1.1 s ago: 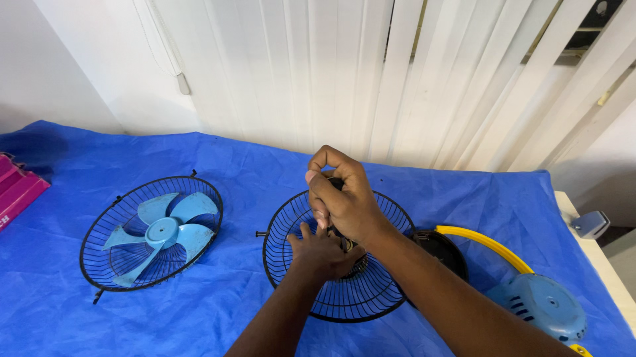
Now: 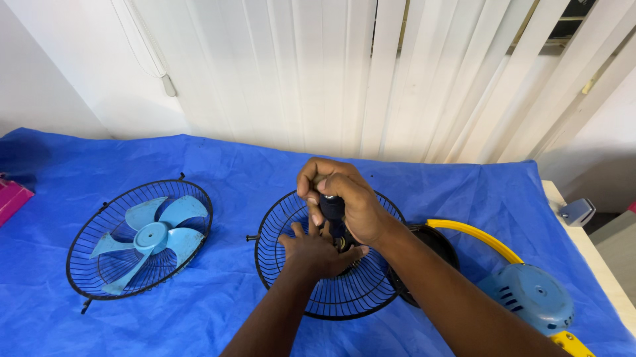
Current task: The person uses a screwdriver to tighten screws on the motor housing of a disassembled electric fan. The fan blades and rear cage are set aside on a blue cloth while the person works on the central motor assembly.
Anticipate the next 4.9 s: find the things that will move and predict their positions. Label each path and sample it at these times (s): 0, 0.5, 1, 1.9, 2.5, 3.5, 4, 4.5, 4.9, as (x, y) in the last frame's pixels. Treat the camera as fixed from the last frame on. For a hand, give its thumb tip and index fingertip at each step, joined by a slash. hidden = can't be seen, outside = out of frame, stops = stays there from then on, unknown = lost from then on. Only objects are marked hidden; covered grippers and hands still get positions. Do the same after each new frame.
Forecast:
black-handled screwdriver: (335, 216) (327, 218) (327, 213) (344, 217) (343, 210) (339, 219) (329, 219) (323, 227) (332, 216)
left hand: (368, 251)/(329, 213) (367, 249)/(329, 225) (368, 251)/(333, 230) (372, 251)/(334, 215) (364, 250)/(332, 215) (366, 249)/(331, 216) (364, 249)/(331, 221) (363, 252)/(332, 225) (365, 247)/(339, 223)
right hand: (323, 186)/(306, 197) (312, 193)/(306, 205) (313, 182)/(298, 198) (335, 181)/(315, 197) (343, 165)/(326, 177) (329, 230)/(293, 226) (315, 208)/(313, 224) (308, 208)/(295, 211) (316, 197)/(306, 195)

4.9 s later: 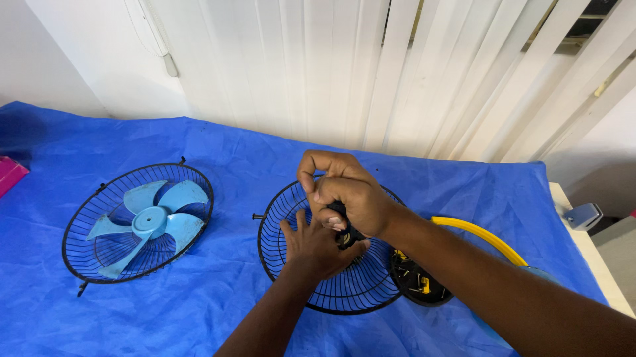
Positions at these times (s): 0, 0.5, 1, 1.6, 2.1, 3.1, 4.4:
black-handled screwdriver: (340, 216) (349, 206) (356, 204) (355, 211) (363, 220) (353, 192) hidden
left hand: (369, 247)/(342, 220) (371, 249)/(345, 218) (371, 246)/(345, 219) (369, 248)/(350, 225) (372, 245)/(349, 205) (371, 246)/(339, 213) (367, 242)/(337, 200)
right hand: (324, 195)/(314, 193) (336, 183)/(329, 183) (344, 181)/(339, 178) (342, 189)/(335, 185) (354, 197)/(350, 195) (320, 181)/(307, 144) (311, 155)/(300, 193)

